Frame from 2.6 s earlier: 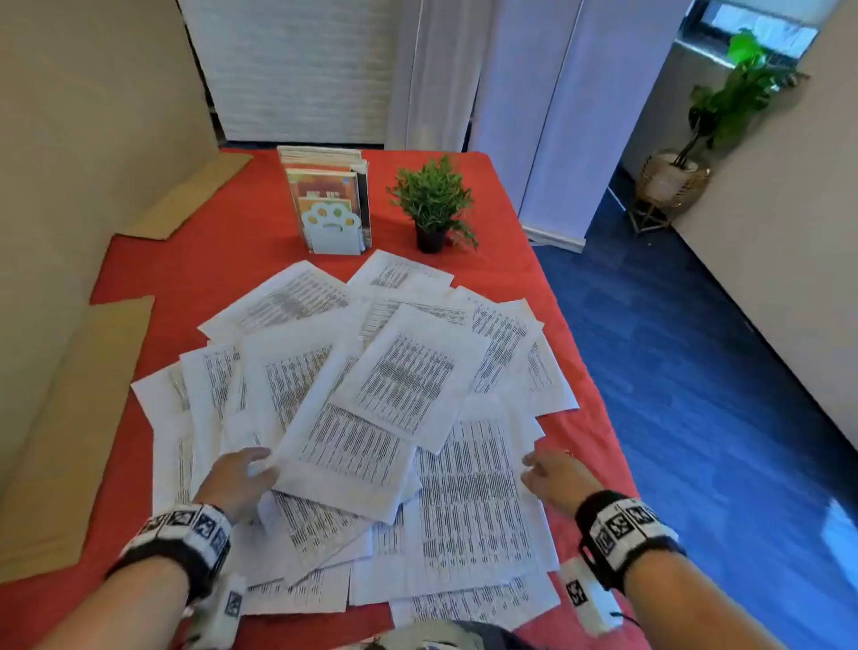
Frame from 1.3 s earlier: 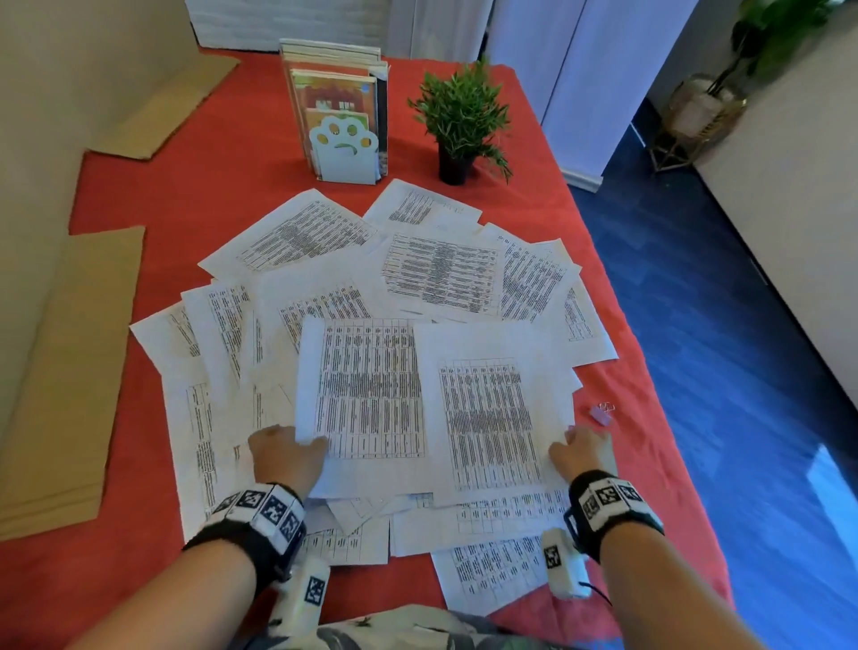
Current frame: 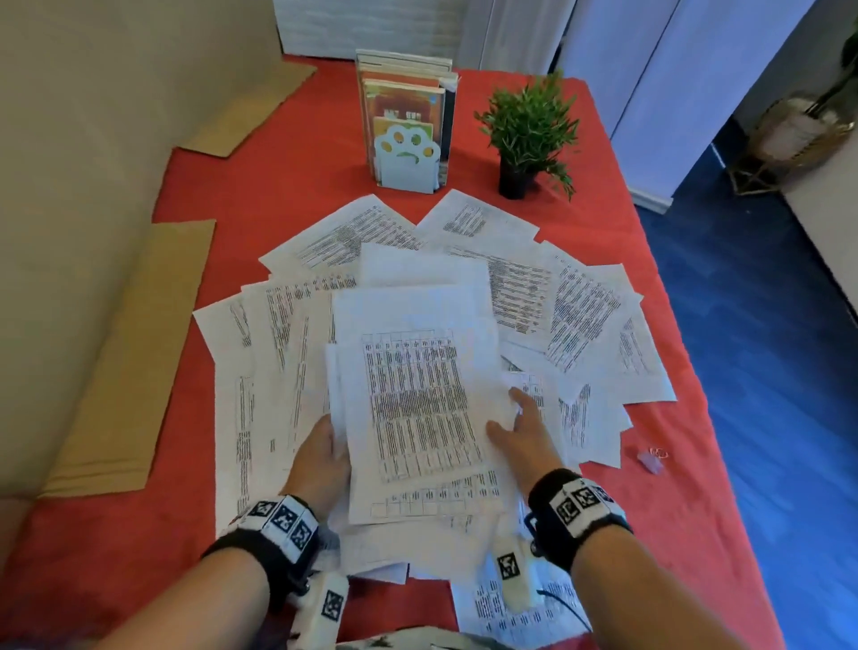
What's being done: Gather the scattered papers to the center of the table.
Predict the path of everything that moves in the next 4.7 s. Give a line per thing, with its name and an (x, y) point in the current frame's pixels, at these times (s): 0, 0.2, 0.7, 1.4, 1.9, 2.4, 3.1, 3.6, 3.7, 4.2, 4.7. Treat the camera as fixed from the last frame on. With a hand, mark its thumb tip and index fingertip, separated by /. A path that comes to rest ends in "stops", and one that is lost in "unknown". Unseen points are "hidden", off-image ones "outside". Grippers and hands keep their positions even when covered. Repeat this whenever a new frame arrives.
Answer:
stack of printed papers: (418, 409) (448, 409) (434, 417) (348, 389) (352, 386) (359, 389) (354, 423) (294, 381) (294, 381) (347, 415) (335, 389)
left hand: (360, 440)/(361, 425) (344, 420)/(337, 395) (323, 447)/(296, 372) (298, 413)/(286, 421) (301, 418)/(275, 426) (304, 420)/(292, 434) (306, 438)/(296, 411) (250, 422)/(240, 406) (252, 418)/(243, 402) (293, 439)/(290, 413) (282, 411)/(277, 387)
right hand: (487, 425)/(500, 395) (518, 434)/(549, 378) (504, 431)/(509, 406) (540, 439)/(554, 417) (554, 335)/(546, 347) (548, 333)/(543, 340) (555, 442)/(572, 453) (555, 425)/(570, 446) (541, 415)/(553, 429) (546, 377)/(556, 378) (593, 326)/(595, 295)

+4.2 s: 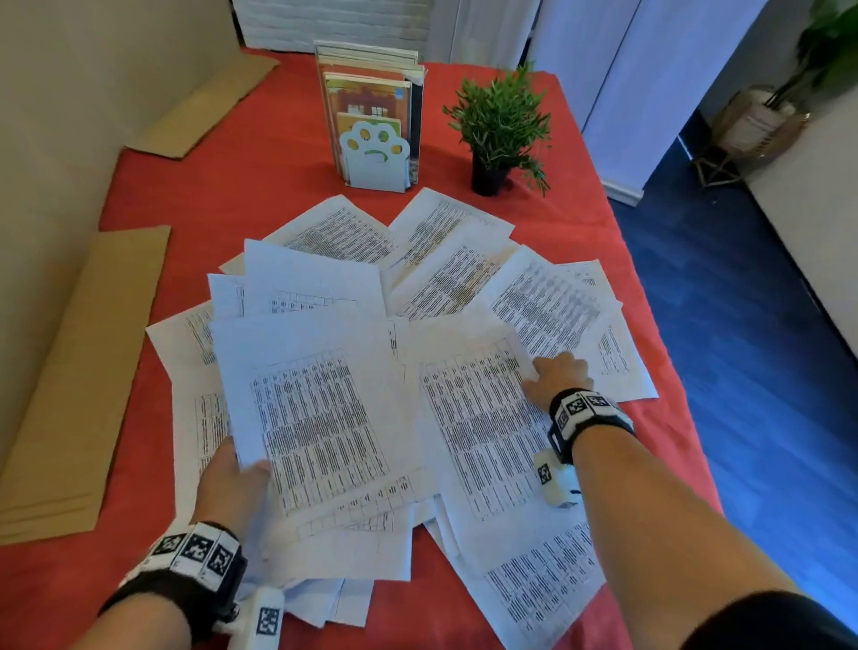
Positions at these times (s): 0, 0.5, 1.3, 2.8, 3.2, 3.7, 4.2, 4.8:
stack of printed papers: (319, 432) (305, 406) (412, 431) (434, 451) (401, 436) (336, 450) (310, 408) (405, 416)
left hand: (260, 462)/(256, 434) (247, 434)/(240, 406) (351, 452)/(336, 414) (259, 435)/(257, 428) (227, 418)/(234, 411) (253, 465)/(246, 430) (229, 437)/(217, 410) (335, 435)/(326, 409)
right hand: (526, 380)/(536, 382) (572, 328)/(573, 295) (478, 398)/(470, 402) (483, 440)/(491, 418) (463, 430)/(463, 406) (517, 456)/(530, 408) (569, 377)/(561, 379) (590, 359)/(589, 359)

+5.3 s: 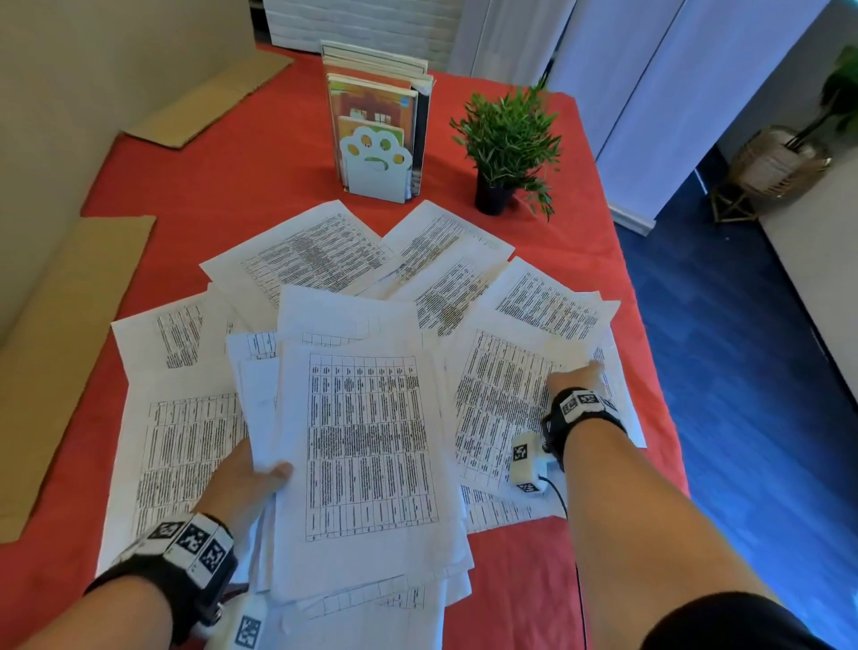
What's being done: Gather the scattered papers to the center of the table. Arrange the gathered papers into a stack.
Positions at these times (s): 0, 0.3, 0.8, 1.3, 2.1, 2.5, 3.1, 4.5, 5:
stack of printed papers: (369, 445) (357, 442) (329, 445) (351, 488) (347, 478) (353, 269) (375, 312) (367, 342) (371, 335)
left hand: (288, 467)/(278, 436) (277, 466)/(267, 432) (243, 456)/(239, 437) (286, 457)/(264, 428) (291, 461)/(280, 413) (275, 337)/(268, 305) (288, 379)/(287, 342) (235, 287)/(67, 164) (196, 421)/(228, 310)
right hand: (562, 383)/(592, 370) (585, 367)/(578, 355) (557, 350)/(556, 358) (438, 436)/(420, 421) (437, 456)/(436, 440) (445, 345)/(447, 304) (423, 424)/(433, 388) (421, 408)/(429, 388) (430, 364)/(436, 355)

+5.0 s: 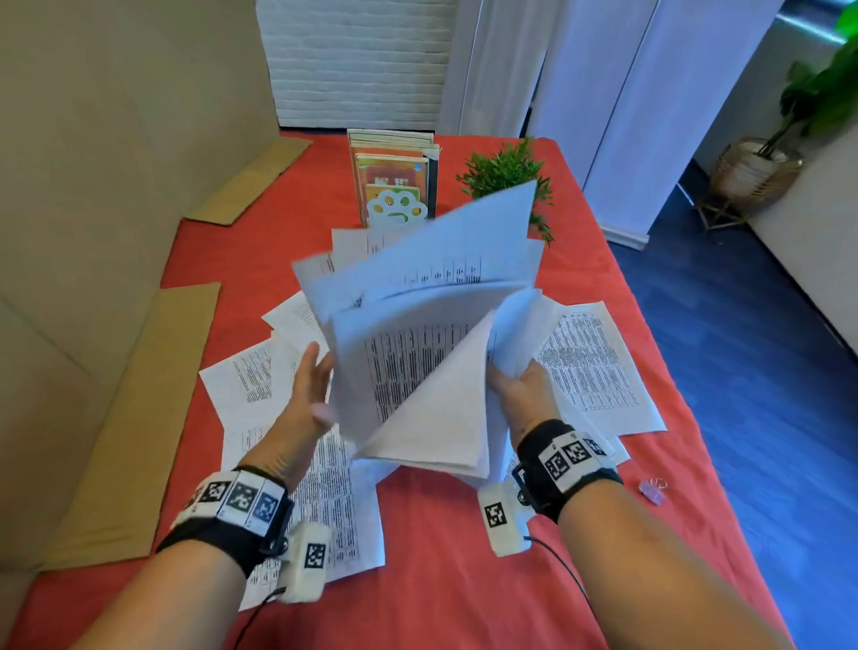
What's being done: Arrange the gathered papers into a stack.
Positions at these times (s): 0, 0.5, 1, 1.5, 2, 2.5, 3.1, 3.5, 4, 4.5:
stack of printed papers: (426, 348) (425, 375) (432, 356) (421, 365) (403, 400) (423, 384) (435, 388) (431, 373) (442, 394) (442, 390)
left hand: (332, 406)/(316, 341) (390, 409)/(345, 362) (397, 424)/(368, 385) (390, 422)/(379, 400) (393, 418)/(373, 420) (383, 416)/(377, 397) (404, 437)/(388, 395) (401, 385)/(359, 363) (364, 321)/(342, 298) (386, 390)/(372, 361)
right hand: (476, 364)/(478, 359) (475, 384)/(481, 371) (469, 416)/(479, 391) (499, 380)/(529, 331) (493, 347)/(441, 287) (507, 398)/(521, 331) (497, 432)/(498, 386) (480, 404)/(485, 390) (487, 421)/(493, 392) (485, 405)/(492, 389)

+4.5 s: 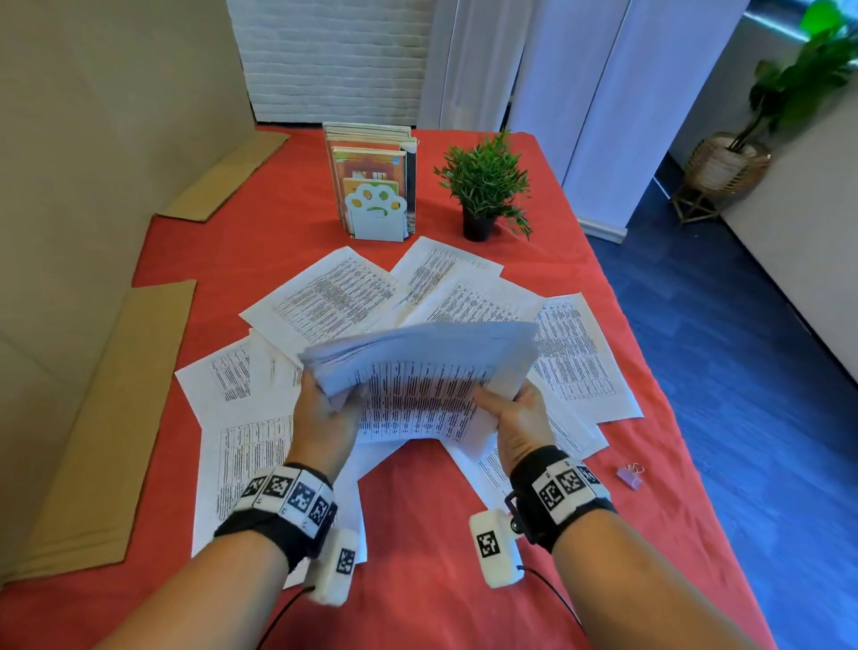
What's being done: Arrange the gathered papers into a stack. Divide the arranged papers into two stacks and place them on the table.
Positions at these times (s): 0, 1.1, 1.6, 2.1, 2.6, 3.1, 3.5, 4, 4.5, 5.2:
stack of printed papers: (422, 382) (416, 385) (407, 385) (424, 377) (361, 407) (328, 445) (306, 435) (325, 416) (412, 382) (577, 358)
printed paper sheet: (326, 299) (326, 299) (326, 299) (326, 299) (326, 299) (326, 299) (294, 300) (265, 305) (271, 319) (271, 319)
printed paper sheet: (436, 268) (436, 268) (436, 268) (436, 268) (436, 268) (436, 268) (406, 278) (384, 287) stops
printed paper sheet: (576, 355) (576, 355) (576, 355) (576, 355) (576, 355) (553, 329) (498, 356) (468, 384) (425, 426) (371, 479)
printed paper sheet: (219, 377) (219, 377) (219, 377) (219, 377) (219, 377) (219, 377) (176, 372) (166, 385) (160, 392) (160, 392)
printed paper sheet: (248, 462) (248, 462) (248, 462) (248, 462) (248, 462) (248, 462) (174, 493) (176, 505) (176, 505) (183, 498)
bunch of printed sheets: (563, 426) (563, 426) (563, 426) (563, 426) (497, 412) (473, 398) (432, 432) (402, 495) (398, 432) (398, 432)
printed paper sheet: (480, 299) (480, 299) (480, 299) (480, 299) (480, 299) (480, 299) (426, 324) (408, 343) (401, 345) (395, 346)
left hand: (366, 384)/(351, 355) (380, 412)/(375, 392) (381, 408)/(376, 391) (390, 417)/(377, 396) (323, 425)/(318, 421) (300, 470)/(288, 478) (282, 464)/(271, 473) (297, 443)/(288, 446) (397, 396)/(391, 409) (239, 479)/(205, 458)
right hand: (465, 396)/(471, 380) (502, 359)/(495, 276) (458, 380)/(424, 299) (472, 398)/(487, 358) (541, 382)/(543, 369) (559, 409)/(556, 382) (508, 439)/(490, 407) (455, 429)/(453, 440) (477, 413)/(474, 393) (587, 396)/(587, 405)

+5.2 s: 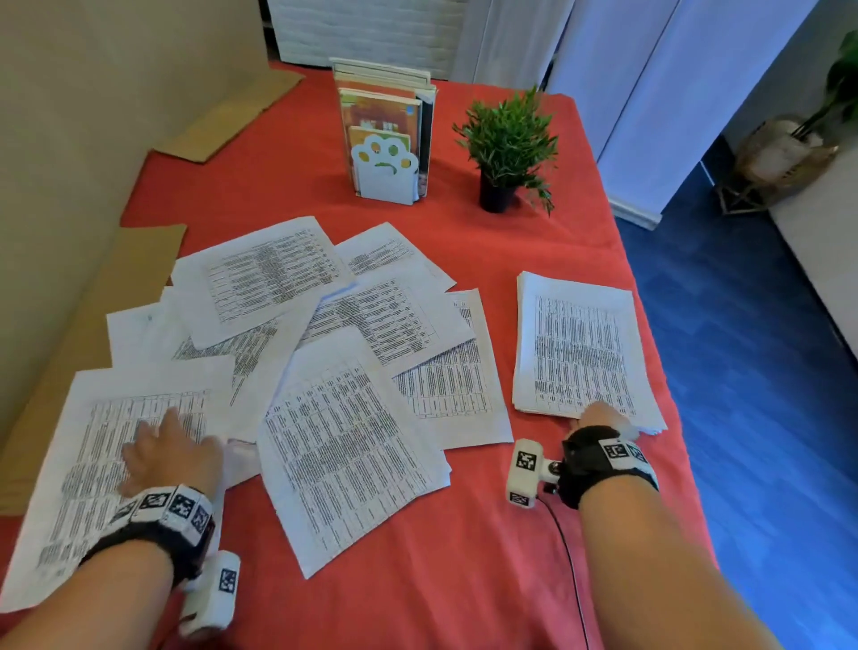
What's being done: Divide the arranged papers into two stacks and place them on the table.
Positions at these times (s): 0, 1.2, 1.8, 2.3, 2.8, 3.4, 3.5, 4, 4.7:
printed paper sheet: (261, 277) (261, 277) (261, 277) (264, 267) (308, 334) (327, 337) (330, 341) (312, 377) (312, 412)
printed paper sheet: (127, 462) (211, 476) (212, 421) (219, 442) hidden hidden hidden hidden hidden
bunch of printed sheets: (346, 446) (242, 378) (270, 313) (287, 283) (339, 315) (319, 361) (328, 354) (317, 357) (362, 383)
left hand: (204, 442)/(171, 416) (171, 452)/(166, 439) (204, 355)/(193, 349) (210, 326)/(205, 313) (221, 363)/(224, 367) (248, 369)/(222, 338) (246, 371)/(230, 346) (241, 436)/(229, 390) (210, 385)/(220, 381)
right hand: (588, 396)/(587, 405) (431, 382)/(435, 391) (430, 365)/(429, 349) (409, 356)/(408, 352) (459, 365)/(465, 351) (449, 382)/(453, 369) (453, 380)/(452, 366) (435, 390)/(432, 378) (476, 405)/(465, 383)

